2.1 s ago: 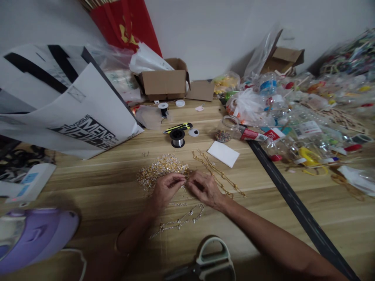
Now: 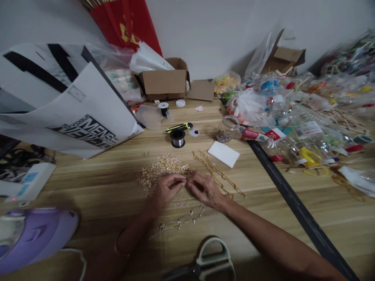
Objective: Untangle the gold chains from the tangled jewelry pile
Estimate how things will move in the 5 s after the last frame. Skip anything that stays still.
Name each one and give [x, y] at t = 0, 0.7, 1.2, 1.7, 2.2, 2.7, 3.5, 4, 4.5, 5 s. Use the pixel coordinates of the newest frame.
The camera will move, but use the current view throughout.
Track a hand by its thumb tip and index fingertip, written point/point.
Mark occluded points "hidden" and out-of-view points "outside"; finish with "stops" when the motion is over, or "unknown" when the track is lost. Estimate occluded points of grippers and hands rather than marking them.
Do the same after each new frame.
left hand: [186, 183]/[185, 180] [185, 183]/[186, 183] [185, 182]/[186, 182] [184, 182]/[184, 182] [185, 183]/[185, 188] [183, 181]/[183, 186] [183, 185]/[184, 189] [183, 184]/[184, 188] [184, 181]/[185, 180] [186, 182]/[183, 179]
right hand: [190, 184]/[189, 187] [190, 184]/[189, 186] [190, 185]/[188, 186] [190, 185]/[188, 186] [189, 185]/[187, 185] [206, 171]/[197, 167] [190, 189]/[184, 186] [190, 187]/[186, 186] [192, 184]/[187, 183] [192, 183]/[188, 182]

